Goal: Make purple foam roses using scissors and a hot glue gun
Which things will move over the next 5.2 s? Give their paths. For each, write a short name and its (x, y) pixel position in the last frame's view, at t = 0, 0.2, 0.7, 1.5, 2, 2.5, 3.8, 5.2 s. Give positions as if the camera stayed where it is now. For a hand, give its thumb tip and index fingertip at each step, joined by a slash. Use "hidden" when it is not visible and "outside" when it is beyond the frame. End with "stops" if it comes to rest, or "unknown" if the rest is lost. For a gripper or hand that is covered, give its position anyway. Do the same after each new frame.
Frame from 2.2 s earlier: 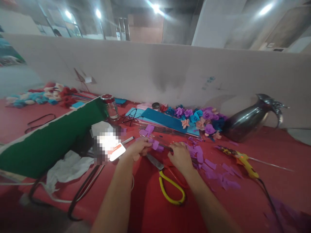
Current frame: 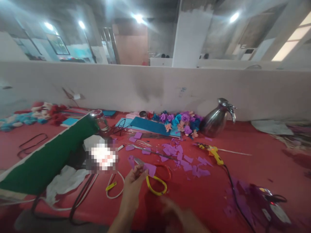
purple foam rose bud: (132, 160) (132, 158) (129, 161) (127, 163) (127, 162) (129, 165) (148, 199) hidden
purple foam petal: (150, 170) (149, 166) (146, 169) (144, 169) (145, 170) (147, 174) (175, 219) hidden
left hand: (148, 170)/(145, 167) (147, 167)/(145, 165) (145, 169)/(142, 169) (142, 169)/(139, 169) (143, 170)/(139, 169) (144, 173)/(141, 173) (171, 214)/(164, 211) unknown
right hand: (179, 203)/(173, 193) (189, 173)/(185, 172) (172, 142)/(174, 139) (172, 142)/(170, 142) (173, 147)/(172, 145) (170, 146)/(166, 144) unknown

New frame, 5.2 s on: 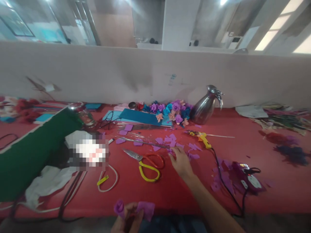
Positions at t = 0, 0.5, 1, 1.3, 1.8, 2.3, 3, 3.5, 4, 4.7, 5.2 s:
purple foam rose bud: hidden hidden hidden (140, 166) (148, 157) (138, 151) (140, 152) (146, 152) (147, 152) (146, 155) (147, 156)
purple foam petal: hidden hidden hidden (158, 181) (160, 174) (164, 155) (156, 150) (151, 151) (150, 153) (147, 158) (147, 158)
right hand: (172, 155)/(170, 150) (177, 155)/(173, 154) (196, 171)/(192, 168) (192, 165)/(189, 162) (159, 168)/(157, 171) (167, 153)/(167, 155) (158, 148)/(158, 149) (153, 150)/(152, 149) (150, 152)/(150, 151) (149, 154)/(147, 154) (152, 159)/(149, 158)

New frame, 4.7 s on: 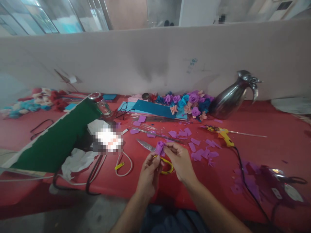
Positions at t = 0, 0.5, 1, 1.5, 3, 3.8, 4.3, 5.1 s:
purple foam rose bud: (160, 148) (161, 148) (163, 149) (165, 148) (165, 148) (165, 152) (160, 154) (163, 155)
left hand: (161, 158)/(158, 156) (160, 157)/(158, 155) (164, 159)/(163, 158) (167, 158)/(166, 156) (164, 157)/(163, 158) (164, 160)/(163, 157) (163, 160)/(162, 157) (167, 162)/(168, 161)
right hand: (163, 147)/(161, 146) (166, 152)/(163, 150) (166, 157)/(163, 154) (168, 156)/(165, 154) (165, 156)/(165, 156) (165, 160)/(164, 159) (164, 164)/(164, 159) (167, 162)/(166, 165)

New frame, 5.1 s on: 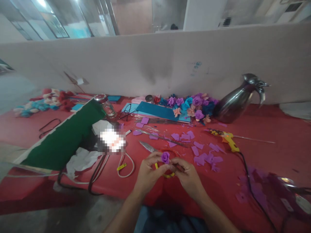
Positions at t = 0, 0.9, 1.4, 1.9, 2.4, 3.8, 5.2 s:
purple foam rose bud: (166, 157) (169, 165) (170, 161) (168, 157) (168, 156) (156, 147) (154, 158)
left hand: (170, 166)/(171, 164) (167, 163)/(173, 165) (170, 164)/(174, 163) (173, 163)/(173, 161) (171, 163)/(171, 161) (159, 158)/(157, 157) (153, 169)/(154, 166)
right hand: (169, 166)/(168, 168) (169, 166)/(168, 171) (171, 164)/(170, 168) (170, 164)/(169, 167) (168, 164)/(167, 166) (187, 167)/(179, 162) (187, 177)/(181, 176)

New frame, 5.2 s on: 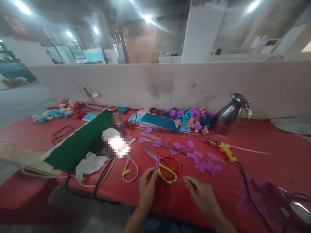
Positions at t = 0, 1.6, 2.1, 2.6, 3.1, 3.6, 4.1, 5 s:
purple foam rose bud: (158, 161) (156, 155) (161, 153) (168, 145) (174, 133) stops
yellow hot glue gun: (226, 149) (226, 149) (226, 149) (226, 149) (226, 149) (224, 146) (222, 144) (194, 142)
left hand: (158, 171)/(158, 170) (157, 166)/(156, 164) (161, 164)/(160, 163) (168, 153)/(167, 152) (173, 141)/(172, 141) stops

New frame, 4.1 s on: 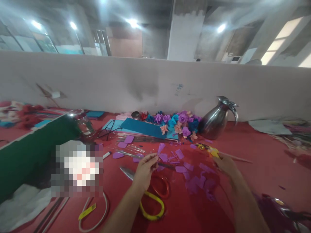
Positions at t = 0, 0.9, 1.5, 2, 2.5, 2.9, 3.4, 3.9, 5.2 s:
yellow hot glue gun: (214, 153) (184, 157) (182, 158) (183, 159) (211, 151) (216, 158) stops
right hand: (213, 157)/(212, 160) (180, 163)/(179, 158) (178, 164)/(178, 159) (178, 165)/(179, 161) (205, 154)/(207, 160) (190, 155)/(190, 153) (160, 152)/(160, 153) (161, 154)/(160, 154) unknown

